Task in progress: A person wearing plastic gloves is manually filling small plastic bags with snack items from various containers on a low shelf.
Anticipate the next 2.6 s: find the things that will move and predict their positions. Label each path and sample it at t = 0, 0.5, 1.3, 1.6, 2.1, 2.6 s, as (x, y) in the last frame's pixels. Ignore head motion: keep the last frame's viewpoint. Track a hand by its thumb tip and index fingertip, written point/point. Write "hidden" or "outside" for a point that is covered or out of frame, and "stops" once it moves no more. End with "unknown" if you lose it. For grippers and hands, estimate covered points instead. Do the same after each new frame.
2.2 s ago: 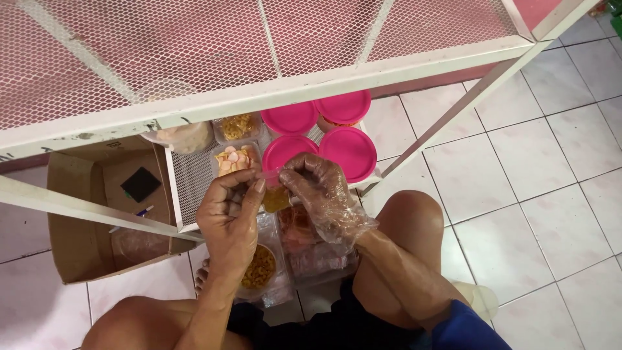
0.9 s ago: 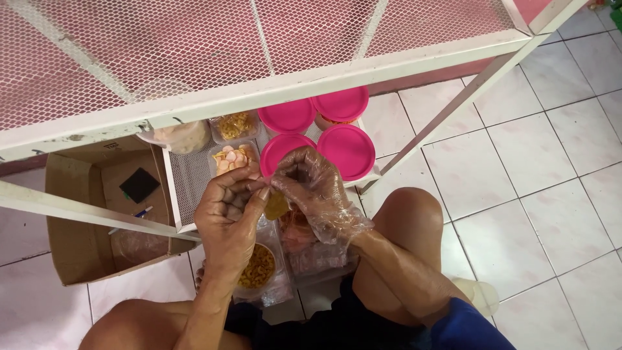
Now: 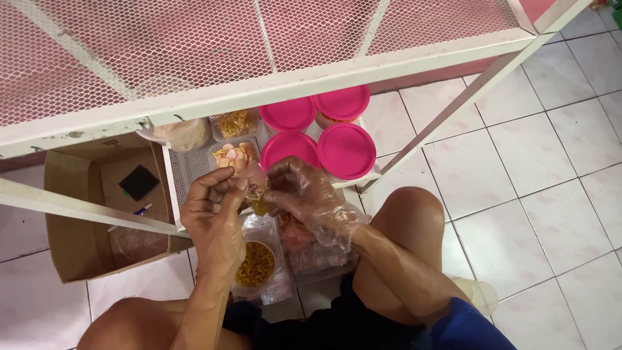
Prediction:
small plastic bag of yellow macaroni: (257, 195) (255, 194) (260, 191) (264, 194) (250, 125) (230, 125)
left hand: (243, 180)/(229, 171) (249, 173)/(232, 161) (249, 178)/(245, 176) (241, 185)/(245, 190) (212, 190)/(224, 178) (119, 215)/(140, 197)
right hand: (262, 196)/(267, 171) (266, 201)/(268, 181) (266, 196)/(272, 182) (269, 194)/(270, 186) (261, 120)/(256, 125) (246, 158)/(245, 157)

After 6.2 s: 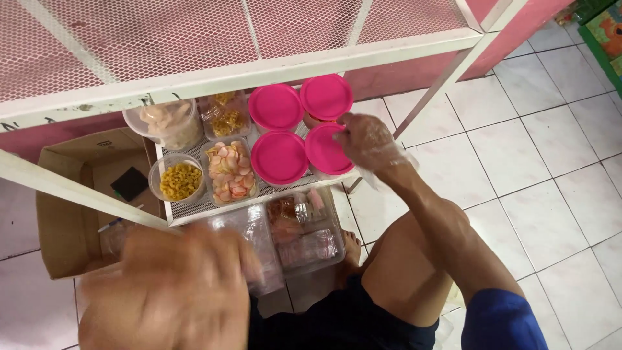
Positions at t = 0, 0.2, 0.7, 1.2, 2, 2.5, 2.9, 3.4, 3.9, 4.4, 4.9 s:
round pink lid: (329, 149) (329, 149) (329, 149) (329, 149) (329, 149) (329, 149) (329, 149) (329, 149) (332, 146) (331, 126) (322, 98)
small empty clear plastic bag: hidden hidden hidden hidden hidden (310, 233) (318, 234) (325, 221) (270, 180) (258, 173) (260, 163)
left hand: (101, 314)/(180, 262) (201, 167)/(217, 167) (249, 179)/(237, 190) (259, 223)/(241, 218) (258, 229)/(243, 221) (293, 238)/(292, 226) (309, 246)/(305, 240) (332, 244)/(320, 232) (283, 184)/(276, 187) (272, 179)/(264, 176) (271, 169)/(261, 170)
right hand: (334, 136)/(336, 127) (326, 143)/(329, 143) (333, 189)/(336, 189) (330, 251)/(338, 243) (331, 246)/(330, 242) (331, 236)/(328, 237) (335, 233)/(331, 233) (338, 211)/(332, 208) (310, 173)/(315, 165) (329, 154)/(327, 152) (295, 130)/(296, 127)

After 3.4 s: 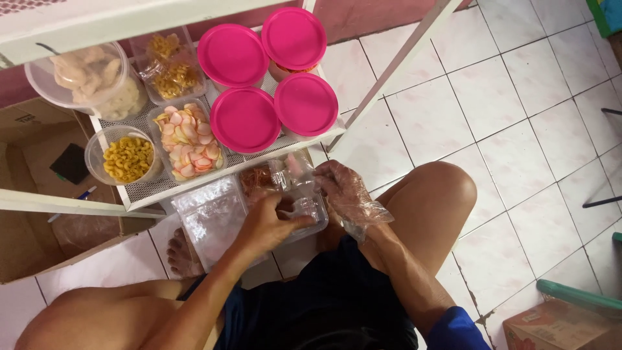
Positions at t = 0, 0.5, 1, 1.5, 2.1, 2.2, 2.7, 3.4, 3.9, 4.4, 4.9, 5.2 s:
round pink lid: (306, 104) (305, 101) (301, 77) (287, 40) (296, 42) stops
small empty clear plastic bag: (303, 189) (234, 150) (218, 142) (218, 130) (226, 122) (225, 121) (228, 115) (251, 107) (250, 114) (250, 115) (247, 117) (238, 114)
left hand: (313, 214)/(299, 201) (250, 154)/(243, 157) (236, 148)/(226, 146) (233, 136)/(222, 138) (241, 117)/(235, 130) (245, 116)/(238, 129) (243, 107)/(239, 124) (254, 124)/(223, 98) (248, 126)/(223, 104) (252, 128)/(226, 104) (240, 127)/(223, 107) (237, 128)/(226, 116)
right hand: (317, 176)/(311, 174) (281, 135)/(287, 126) (302, 111)/(299, 109) (257, 85)/(257, 81) (248, 123)/(251, 116) (247, 125)/(251, 118) (246, 116)/(256, 107) (251, 101)/(259, 93) (249, 106)/(255, 95) (254, 114)/(257, 101) (246, 112)/(253, 102) (254, 115)/(253, 107)

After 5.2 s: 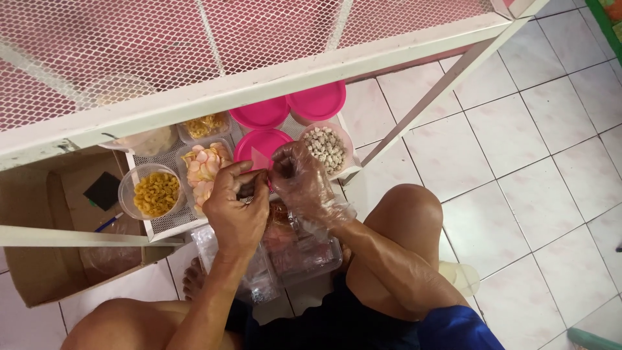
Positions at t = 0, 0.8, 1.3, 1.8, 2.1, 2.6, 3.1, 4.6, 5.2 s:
small empty clear plastic bag: (260, 162) (248, 165) (240, 167) (243, 170) (243, 165) (229, 179) (234, 178) (241, 192) (251, 180)
left hand: (259, 175)/(250, 165) (251, 170)/(242, 159) (259, 171)/(252, 163) (262, 171)/(233, 158) (260, 169)/(225, 149) (250, 169)/(236, 154) (225, 167)/(251, 157) (216, 159)/(242, 160) (229, 159)/(231, 173)
right hand: (276, 163)/(275, 157) (279, 169)/(277, 159) (260, 165)/(263, 148) (255, 168)/(253, 154) (271, 170)/(261, 156) (258, 224)/(237, 183) (254, 240)/(225, 179) (257, 211)/(246, 173) (252, 202)/(239, 174)

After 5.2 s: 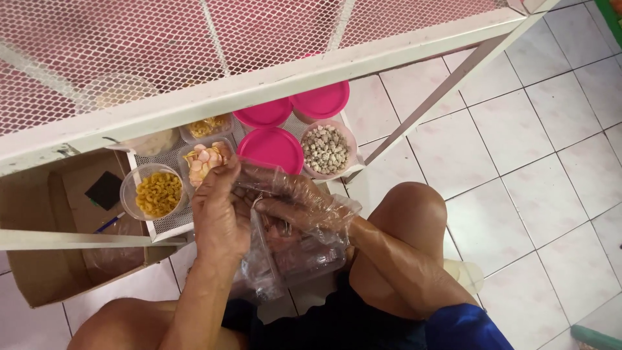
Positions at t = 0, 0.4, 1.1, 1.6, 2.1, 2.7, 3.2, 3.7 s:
small empty clear plastic bag: (255, 180) (238, 178) (250, 180) (268, 198) (268, 197) (271, 191) (291, 173) (287, 169)
left hand: (232, 159)/(234, 173) (213, 156)/(218, 167) (229, 160)/(233, 172) (273, 206)/(268, 161) (274, 207)/(273, 177) (287, 193)/(273, 174) (305, 181)/(291, 158) (299, 173)/(288, 154)
right hand: (255, 203)/(242, 174) (250, 203)/(238, 180) (266, 174)/(271, 163) (279, 178)/(282, 166) (270, 190)/(273, 170) (306, 147)/(304, 143) (325, 150)/(326, 146) (325, 132)/(296, 121)

